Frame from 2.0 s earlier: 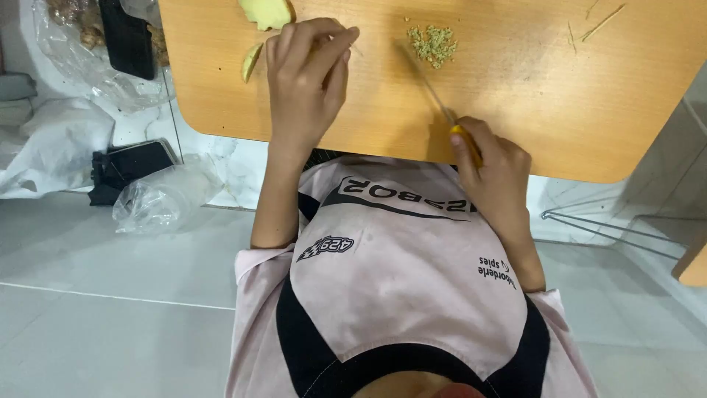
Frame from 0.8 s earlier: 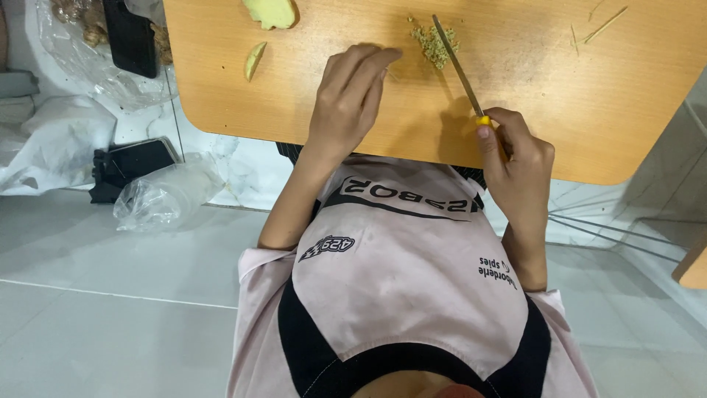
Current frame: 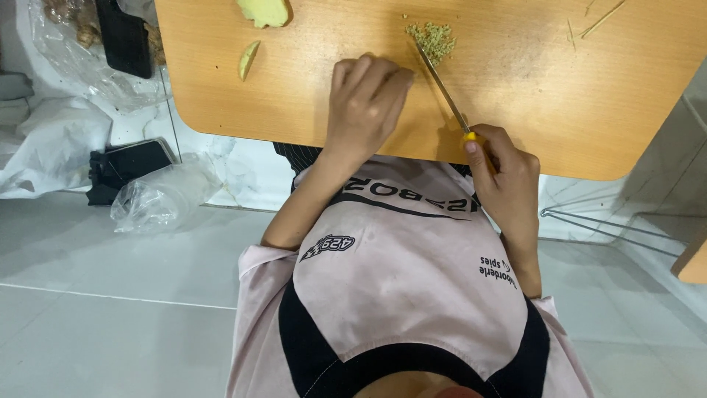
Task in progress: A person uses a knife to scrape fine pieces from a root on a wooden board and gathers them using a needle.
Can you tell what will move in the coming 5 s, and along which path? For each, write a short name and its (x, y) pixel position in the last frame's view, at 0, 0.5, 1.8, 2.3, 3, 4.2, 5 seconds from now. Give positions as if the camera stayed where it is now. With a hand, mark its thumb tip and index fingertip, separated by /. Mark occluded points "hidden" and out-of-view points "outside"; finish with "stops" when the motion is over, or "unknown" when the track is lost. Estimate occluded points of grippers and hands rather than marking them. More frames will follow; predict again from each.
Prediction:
left hand: (414, 76)/(414, 70) (406, 76)/(409, 67) (403, 92)/(409, 68) (406, 94)/(413, 74) (407, 95)/(414, 74) (401, 95)/(409, 68) (399, 95)/(412, 69)
right hand: (467, 141)/(471, 132) (459, 143)/(465, 133) (461, 135)/(466, 119) (464, 132)/(469, 119) (464, 125)/(467, 120) (463, 139)/(471, 127) (458, 135)/(465, 123)

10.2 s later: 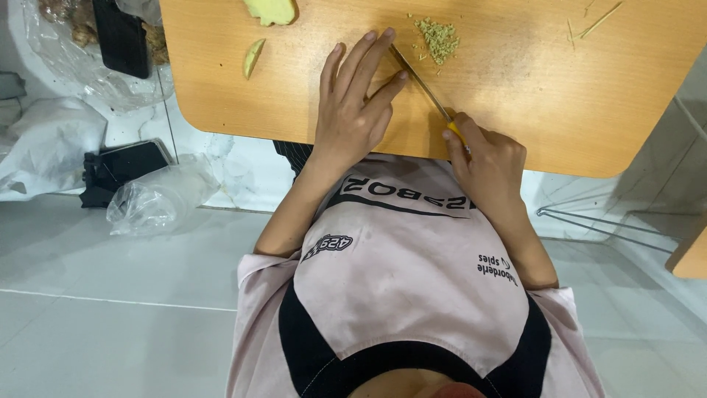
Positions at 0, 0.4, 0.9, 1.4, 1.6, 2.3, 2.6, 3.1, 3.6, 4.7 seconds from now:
yellow-handled knife: (439, 106) (438, 108) (439, 108) (439, 107) (438, 106) (439, 104) (439, 104) (438, 105) (440, 107) (484, 104)
left hand: (390, 91)/(406, 75) (391, 92)/(406, 76) (388, 93)/(404, 77) (385, 93)/(403, 71) (385, 94)/(403, 72) (381, 84)/(398, 77) (382, 84)/(406, 73) (380, 83)/(404, 72) (381, 86)/(404, 75) (423, 64)/(431, 58)
right hand: (452, 130)/(458, 118) (450, 131)/(458, 123) (449, 130)/(458, 122) (450, 130)/(459, 122) (451, 130)/(460, 121) (448, 126)/(457, 121) (447, 127)/(455, 121) (446, 128)/(457, 121) (449, 129)/(458, 124) (499, 107)/(512, 101)

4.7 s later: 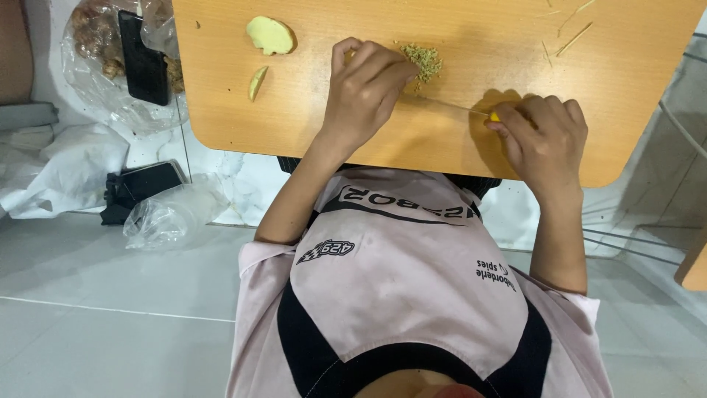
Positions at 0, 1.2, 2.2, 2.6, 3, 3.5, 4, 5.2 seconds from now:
yellow-handled knife: (473, 111) (467, 85) (464, 77) (463, 82) (465, 86) (466, 78) (464, 93) (450, 99)
left hand: (412, 74)/(419, 69) (395, 71)/(404, 75) (392, 69)/(400, 71) (392, 66)/(398, 68) (396, 72)/(408, 67) (394, 68)/(401, 72) (405, 68)/(418, 65) (388, 79)/(386, 82)
right hand: (487, 113)/(499, 107) (488, 75)/(489, 75) (496, 76)/(482, 76) (489, 73)/(485, 77) (488, 84)/(484, 84) (494, 74)/(485, 77) (494, 80)/(483, 88) (472, 96)/(471, 93)

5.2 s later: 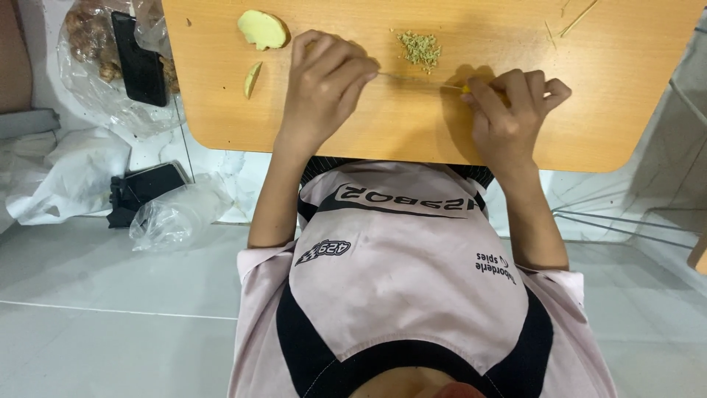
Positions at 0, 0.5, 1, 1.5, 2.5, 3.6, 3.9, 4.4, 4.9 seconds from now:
yellow-handled knife: (446, 85) (452, 30) (482, 42) (479, 57) (465, 56) (486, 94) (453, 98) (453, 93) (459, 94)
left hand: (380, 67)/(379, 70) (374, 23)/(374, 23) (374, 49)/(378, 38) (377, 64)/(390, 61) (357, 62)/(370, 55) (406, 72)/(404, 76) (388, 82)/(394, 79) (437, 100)/(393, 50) (459, 84)/(368, 31)
right hand: (469, 82)/(468, 79) (478, 22)/(471, 23) (505, 40)/(502, 40) (499, 66)/(497, 52) (489, 60)/(480, 56) (489, 101)/(501, 92) (470, 98)/(471, 91) (463, 94)/(469, 90) (465, 103)/(473, 98)

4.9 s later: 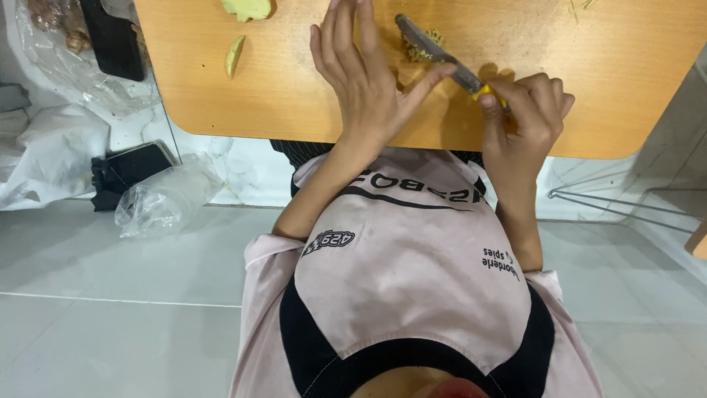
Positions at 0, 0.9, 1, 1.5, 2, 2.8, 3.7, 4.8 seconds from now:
yellow-handled knife: (465, 76) (502, 85) (500, 86) (459, 80) (453, 63) (465, 80) (463, 71) (466, 63)
left hand: (463, 65)/(366, 4) (412, 50)/(415, 49) (423, 54)/(412, 56) (377, 60)/(385, 59) (368, 50)/(375, 53) (400, 73)/(395, 69) (379, 57)/(388, 56) (386, 49)/(391, 47)
right hand: (472, 86)/(480, 81) (508, 96)/(519, 88) (504, 95)/(518, 92) (480, 73)/(479, 72) (473, 58)/(474, 55) (491, 67)/(487, 71) (484, 56)/(483, 62) (486, 54)/(484, 55)

